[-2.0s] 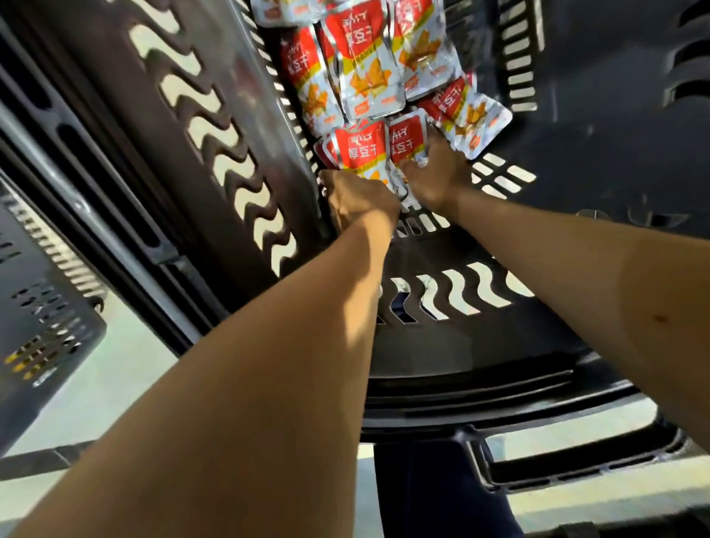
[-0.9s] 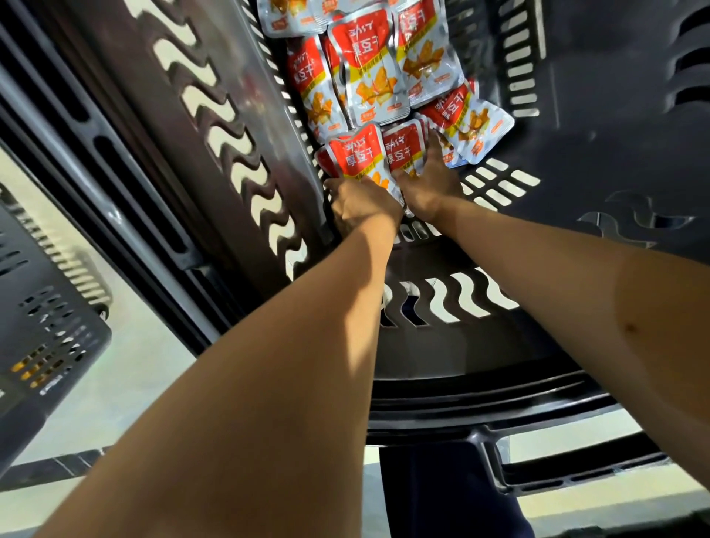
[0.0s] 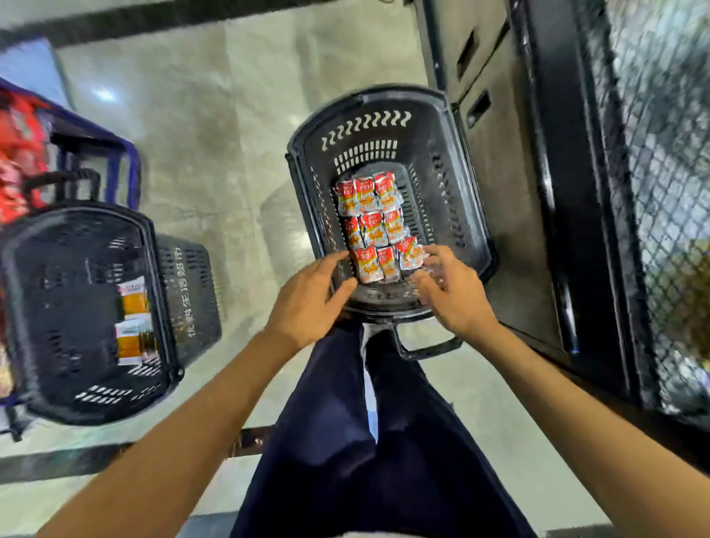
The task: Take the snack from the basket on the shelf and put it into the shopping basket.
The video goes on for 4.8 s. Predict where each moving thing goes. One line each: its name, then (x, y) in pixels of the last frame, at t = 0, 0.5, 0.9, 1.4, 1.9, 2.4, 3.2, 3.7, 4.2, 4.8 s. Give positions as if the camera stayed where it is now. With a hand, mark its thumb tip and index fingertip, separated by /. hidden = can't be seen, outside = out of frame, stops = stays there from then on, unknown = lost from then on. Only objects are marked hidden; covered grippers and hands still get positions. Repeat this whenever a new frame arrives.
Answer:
left hand: (353, 276)/(347, 249) (295, 392)/(300, 340) outside outside outside outside unknown
right hand: (415, 269)/(421, 248) (407, 414)/(426, 376) outside outside outside outside unknown

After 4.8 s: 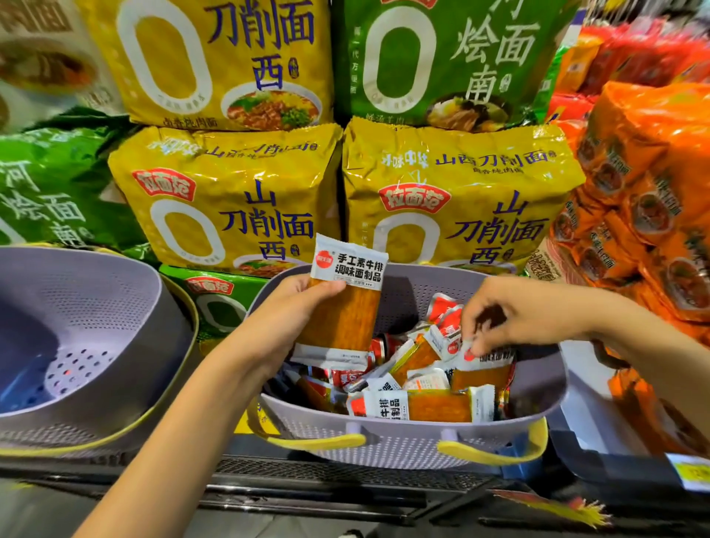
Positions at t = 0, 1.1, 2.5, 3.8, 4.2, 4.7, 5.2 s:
stack of orange snack packets with white labels: (342, 305) (341, 280) (339, 283) (336, 288) (330, 287) stops
bunch of orange snack packets with white labels: (427, 405) (427, 405) (421, 403) (432, 394) (441, 337) (461, 383) (454, 389)
left hand: (346, 282)/(357, 281) (335, 280)/(338, 270) (319, 276)/(330, 253) (335, 273)/(331, 244) (328, 268)/(327, 243) (333, 266)/(325, 244) (326, 267)/(324, 244)
right hand: (465, 362)/(469, 356) (407, 369)/(414, 358) (420, 397)/(413, 374) (436, 397)/(424, 370) (444, 314)/(466, 310) (476, 357)/(480, 354) (471, 354)/(454, 348)

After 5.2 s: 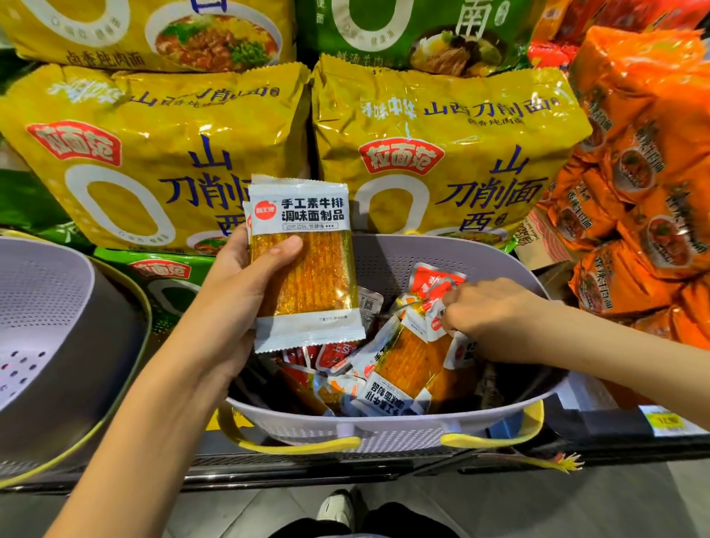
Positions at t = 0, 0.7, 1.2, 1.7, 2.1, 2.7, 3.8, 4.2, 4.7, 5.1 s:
stack of orange snack packets with white labels: (305, 266) (305, 266) (298, 254) (295, 248) (299, 250) (300, 249) outside outside outside hidden
bunch of orange snack packets with white labels: (444, 364) (447, 359) (397, 357) (373, 370) (358, 373) (364, 353) outside outside hidden hidden
left hand: (301, 245)/(296, 215) (300, 245)/(298, 214) (288, 233)/(286, 203) (281, 232)/(278, 199) (287, 232)/(284, 197) (289, 222)/(282, 196) outside outside outside unknown
right hand: (462, 328)/(443, 322) (452, 336)/(425, 318) (391, 326)/(364, 303) (380, 362)/(410, 324) (359, 388)/(388, 336) (355, 350)/(366, 315) outside unknown

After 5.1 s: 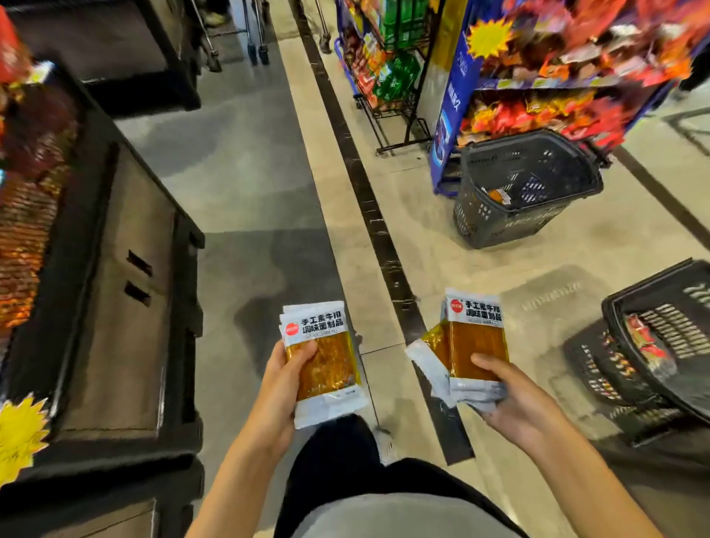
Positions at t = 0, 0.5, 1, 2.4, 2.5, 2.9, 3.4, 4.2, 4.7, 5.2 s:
stack of orange snack packets with white labels: (324, 364) (403, 217) (485, 146) (471, 208) (473, 205) stops
bunch of orange snack packets with white labels: (468, 349) (517, 186) (575, 131) (502, 197) (506, 193) (514, 180) (502, 185) (484, 209) stops
left hand: (317, 335)/(318, 323) (420, 159)/(420, 157) (524, 89)/(522, 89) (487, 184)/(492, 178) (493, 179)/(496, 178) (515, 169)/(504, 188) (505, 177)/(505, 182) (476, 196)/(488, 188) (478, 194)/(489, 187) (531, 138)/(533, 142)
right hand: (469, 369)/(449, 349) (513, 182)/(498, 201) (569, 120)/(555, 142) (498, 194)/(498, 203) (501, 189)/(501, 199) (509, 176)/(509, 182) (496, 182)/(500, 190) (477, 207)/(477, 211) (478, 206)/(482, 215) (540, 151)/(546, 158)

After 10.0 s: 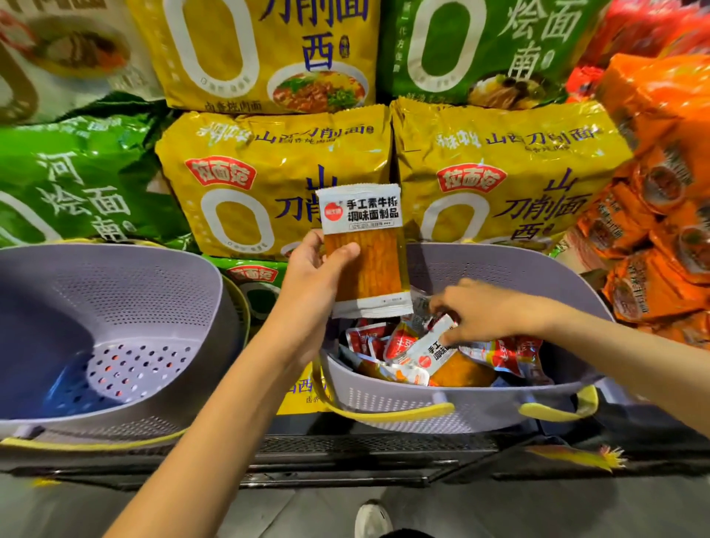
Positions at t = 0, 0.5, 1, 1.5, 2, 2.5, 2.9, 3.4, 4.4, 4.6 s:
handful of orange snack packets with white labels: (365, 252) (372, 251) (380, 250) (345, 263) (339, 258) (361, 275) (324, 270) (319, 262) (323, 272) (292, 272)
left hand: (356, 243)/(360, 225) (355, 242)/(375, 222) (364, 252)/(368, 229) (322, 258)/(338, 239) (314, 251)/(331, 231) (344, 239)/(351, 225) (309, 238)/(317, 226) (289, 231)/(299, 223) (305, 246)/(302, 239) (270, 245)/(278, 244)
right hand: (437, 342)/(431, 315) (481, 262)/(494, 258) (444, 240)/(452, 249) (368, 372)/(369, 366) (466, 271)/(451, 275) (392, 261)/(392, 253) (364, 371)/(380, 356) (382, 344)/(390, 321) (359, 241)/(378, 259) (356, 327)/(378, 341)

